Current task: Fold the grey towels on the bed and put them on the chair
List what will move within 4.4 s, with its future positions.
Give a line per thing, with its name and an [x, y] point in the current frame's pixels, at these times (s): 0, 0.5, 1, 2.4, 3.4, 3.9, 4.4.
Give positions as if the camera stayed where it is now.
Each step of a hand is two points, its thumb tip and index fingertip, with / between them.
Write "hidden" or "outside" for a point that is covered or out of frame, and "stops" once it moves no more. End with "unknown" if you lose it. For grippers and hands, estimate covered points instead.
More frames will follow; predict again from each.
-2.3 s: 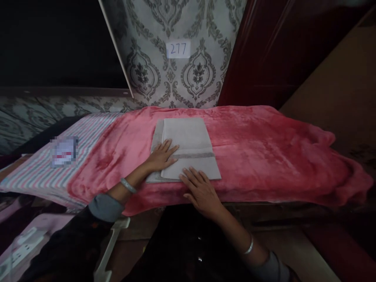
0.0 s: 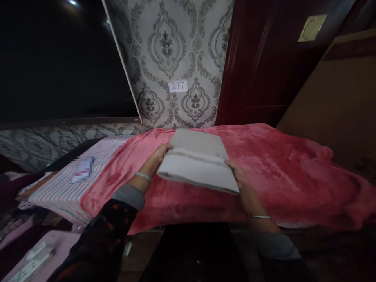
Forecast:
grey towel: [199, 159] [197, 167] [192, 163] stops
left hand: [175, 146]/[179, 147] [179, 154]/[182, 154] unknown
right hand: [222, 160]/[213, 159] [217, 165]/[214, 165] [212, 163]/[211, 157] [221, 178]/[217, 173] [220, 179]/[214, 174] [218, 188]/[212, 174] [216, 181]/[212, 174]

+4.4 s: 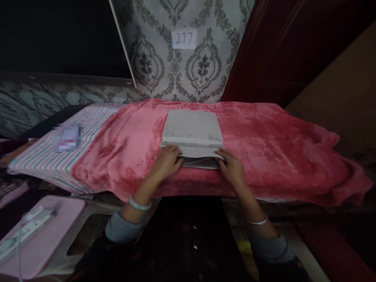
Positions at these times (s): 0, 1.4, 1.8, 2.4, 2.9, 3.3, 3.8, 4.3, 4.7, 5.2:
left hand: [182, 159]/[184, 157] [160, 163]/[166, 149] [158, 162]/[166, 149] [164, 155]/[167, 158] [161, 163]/[165, 150] [157, 163]/[167, 152] [156, 163]/[167, 152] [157, 163]/[161, 147] [163, 146]/[162, 137] [179, 141]/[178, 130]
right hand: [217, 158]/[213, 152] [227, 167]/[217, 152] [229, 168]/[217, 152] [217, 157]/[216, 154] [222, 163]/[218, 152] [227, 167]/[217, 153] [228, 167]/[217, 154] [227, 164]/[224, 150] [218, 150]/[219, 139] [203, 141]/[204, 129]

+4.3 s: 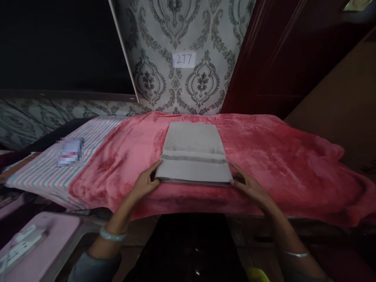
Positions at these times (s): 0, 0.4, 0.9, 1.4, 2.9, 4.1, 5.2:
grey towel: [194, 150] [194, 150] [192, 150] [192, 150] [193, 151] [150, 176] [193, 164]
left hand: [158, 178]/[163, 160] [164, 160]/[163, 149] [181, 154]/[180, 142] [186, 159]/[183, 146] [194, 170]/[186, 162] [118, 181]/[114, 179] [172, 139]/[171, 130]
right hand: [230, 178]/[227, 163] [220, 164]/[221, 151] [205, 154]/[206, 141] [198, 159]/[198, 148] [224, 162]/[221, 155] unknown

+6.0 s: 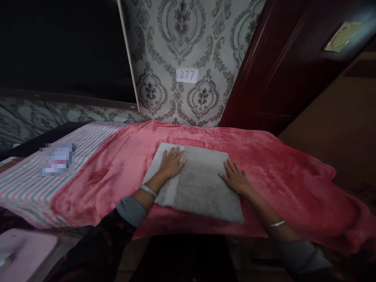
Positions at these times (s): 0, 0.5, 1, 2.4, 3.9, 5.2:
left hand: [184, 161]/[183, 151] [182, 160]/[183, 151] [183, 160]/[183, 151] [174, 177]/[173, 163] [173, 175]/[173, 163] [158, 208]/[168, 188]
right hand: [219, 172]/[223, 162] [185, 155]/[186, 148] [221, 164]/[224, 156] [186, 163]/[190, 149] [206, 186]/[210, 173] [184, 149]/[182, 144]

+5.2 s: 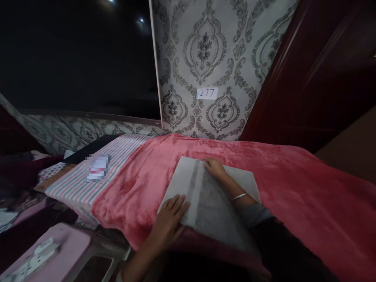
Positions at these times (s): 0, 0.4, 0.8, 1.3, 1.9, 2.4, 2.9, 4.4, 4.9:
left hand: [180, 224]/[190, 204] [178, 227]/[192, 207] [189, 221]/[194, 213] [185, 214]/[193, 213] [204, 171]/[201, 162] [198, 169]/[196, 161] [202, 200]/[200, 184] [176, 215]/[172, 214] [194, 212]/[189, 200]
right hand: [205, 163]/[202, 158] [199, 158]/[199, 161] [195, 157]/[195, 160] [195, 161]/[194, 157] [219, 170]/[221, 164] [246, 181]/[248, 173] [215, 208]/[215, 191] [255, 213]/[251, 199] [225, 169]/[224, 162]

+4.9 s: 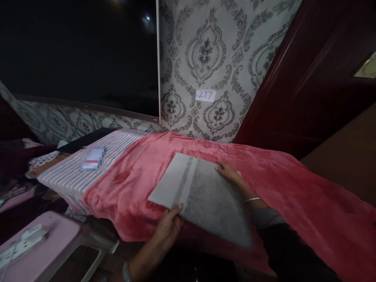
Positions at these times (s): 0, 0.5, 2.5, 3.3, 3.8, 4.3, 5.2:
grey towel: [203, 193] [204, 193] [205, 179] stops
right hand: [217, 168]/[216, 162] [213, 167]/[213, 167] [234, 195]/[232, 192] [214, 194]/[215, 181] [224, 205]/[222, 193] [190, 186]/[188, 176] [212, 186]/[210, 172]

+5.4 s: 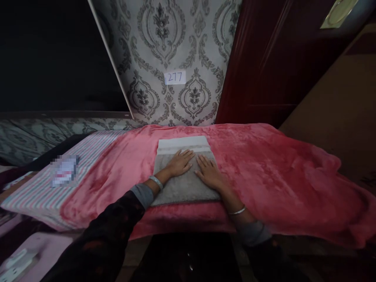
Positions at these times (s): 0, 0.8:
left hand: [192, 164]/[195, 154] [195, 178]/[198, 166]
right hand: [195, 169]/[195, 156] [207, 207]/[200, 192]

